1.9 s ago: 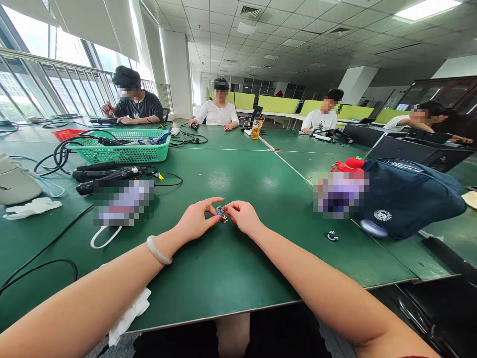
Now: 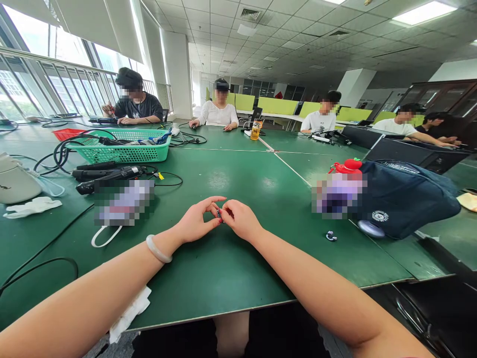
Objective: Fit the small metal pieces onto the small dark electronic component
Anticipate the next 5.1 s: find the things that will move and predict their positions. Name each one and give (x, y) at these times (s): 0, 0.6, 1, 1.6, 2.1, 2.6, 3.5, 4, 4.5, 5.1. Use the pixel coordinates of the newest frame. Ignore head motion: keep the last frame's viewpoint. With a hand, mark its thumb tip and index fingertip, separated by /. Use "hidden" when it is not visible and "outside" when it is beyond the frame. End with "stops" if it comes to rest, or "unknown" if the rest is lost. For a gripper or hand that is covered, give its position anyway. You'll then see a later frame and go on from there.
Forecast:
small dark electronic component: (219, 214) (216, 213) (217, 216) (212, 211) (216, 214) (216, 214) (216, 214) (217, 215) (217, 215) (209, 209)
left hand: (220, 220)/(225, 200) (221, 220)/(227, 204) (221, 220)/(226, 204) (214, 212)/(220, 208) (218, 221)/(219, 214) (217, 220)/(218, 213) (217, 220)/(218, 213) (219, 221)/(220, 215) (219, 221)/(220, 214) (210, 213)/(210, 207)
right hand: (221, 211)/(224, 216) (219, 213)/(222, 216) (221, 212)/(221, 219) (225, 220)/(226, 222) (222, 213)/(220, 216) (227, 216)/(226, 217) (235, 211)/(235, 216) (225, 212)/(224, 216) (223, 215)/(222, 215) (221, 212)/(215, 212)

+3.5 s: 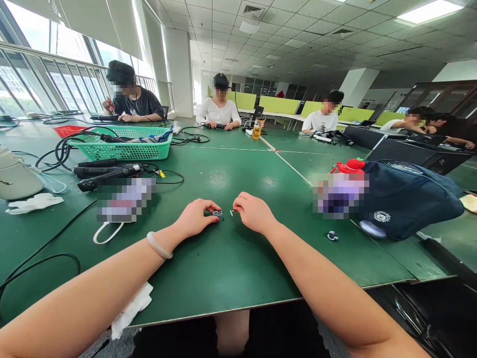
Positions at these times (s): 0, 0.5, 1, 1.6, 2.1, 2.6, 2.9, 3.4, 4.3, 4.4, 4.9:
small silver metal piece: (232, 212) hidden hidden (217, 212) (220, 214) (221, 214) (221, 214) (226, 215) (234, 217) (234, 217) hidden
left hand: (219, 218)/(220, 212) (221, 220)/(222, 213) (221, 219)/(222, 212) (212, 211)/(212, 205) (216, 213)/(214, 207) (220, 214)/(217, 208) (219, 208)/(217, 203) (218, 209)/(216, 204) (220, 216)/(219, 210) (220, 216)/(219, 210) (222, 219)/(222, 213)
right hand: (237, 210)/(237, 215) (228, 210)/(226, 214) (225, 213)/(225, 214) (223, 210)/(217, 211) (225, 214)/(222, 216) (223, 209)/(221, 211) (227, 206)/(221, 201) (224, 217)/(225, 220) (237, 216)/(237, 219) (239, 216)/(238, 220) (227, 210)/(225, 214)

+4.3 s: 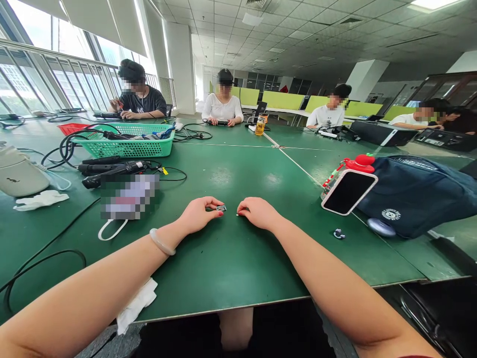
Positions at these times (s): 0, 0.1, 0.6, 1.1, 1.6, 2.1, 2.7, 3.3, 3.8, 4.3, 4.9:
small dark electronic component: (221, 208) (222, 208) (223, 210) (223, 207) (218, 207) hidden hidden hidden hidden hidden (211, 201)
small silver metal piece: (238, 214) (238, 214) hidden hidden hidden hidden hidden (223, 220) (223, 220) (223, 218) (223, 214)
left hand: (223, 213)/(223, 207) (223, 213)/(222, 207) (225, 216)/(225, 210) (224, 212)/(225, 206) (225, 208)/(228, 203) (175, 198)/(183, 196) (182, 193)/(188, 194) (212, 197)/(219, 194) (215, 199)/(219, 199) stops
right hand: (241, 213)/(240, 216) (242, 213)/(241, 217) (230, 207)/(228, 211) (229, 208)/(228, 205) (221, 213)/(223, 214) (228, 208)/(230, 213) (229, 209)/(229, 213) (224, 215)/(222, 208) (225, 214)/(223, 216) (223, 219)/(219, 218) (227, 217)/(226, 217)

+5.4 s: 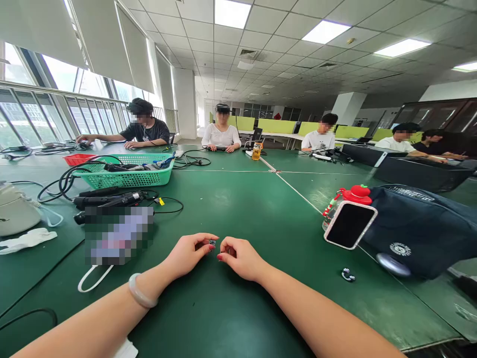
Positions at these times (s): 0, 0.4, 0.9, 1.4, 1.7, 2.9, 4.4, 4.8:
small dark electronic component: (212, 243) (215, 245) (217, 250) (215, 250) (215, 250) (216, 247) (212, 257) (204, 247)
left hand: (213, 247)/(218, 240) (217, 251)/(218, 243) (217, 254)/(222, 238) (220, 258)/(223, 234) (218, 258)/(223, 235) (216, 254)/(223, 236) (217, 262)/(227, 240) (210, 248)/(220, 238)

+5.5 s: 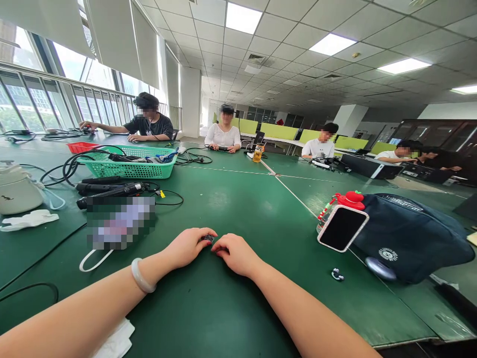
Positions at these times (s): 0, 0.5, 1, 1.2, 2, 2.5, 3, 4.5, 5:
left hand: (210, 241)/(217, 239) (211, 241)/(218, 238) (214, 247)/(221, 244) (213, 245)/(219, 242) (213, 243)/(219, 238) (213, 246)/(220, 241) (214, 247)/(214, 237) (214, 248)/(215, 239) (214, 255)/(215, 246)
right hand: (219, 251)/(211, 253) (222, 254)/(221, 253) (222, 253)/(222, 256) (223, 249)/(223, 252) (225, 246)/(222, 246) (220, 253)/(220, 255) (224, 241)/(221, 244) (222, 239)/(220, 241) (217, 247)/(214, 249)

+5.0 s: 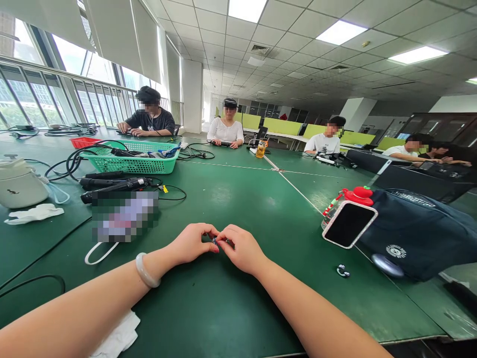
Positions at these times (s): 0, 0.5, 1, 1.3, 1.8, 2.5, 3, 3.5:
small dark electronic component: (215, 240) (215, 240) (216, 233) (212, 228) (213, 232) stops
left hand: (218, 249)/(219, 241) (218, 249)/(219, 241) (216, 240)/(219, 231) (213, 233)/(215, 226) (216, 238)/(216, 231) stops
right hand: (221, 241)/(217, 244) (220, 241)/(217, 244) (226, 235)/(224, 239) (215, 248)/(212, 243) (221, 236)/(216, 236) (222, 236)/(218, 237) (223, 232)/(218, 233) (220, 239)/(215, 236)

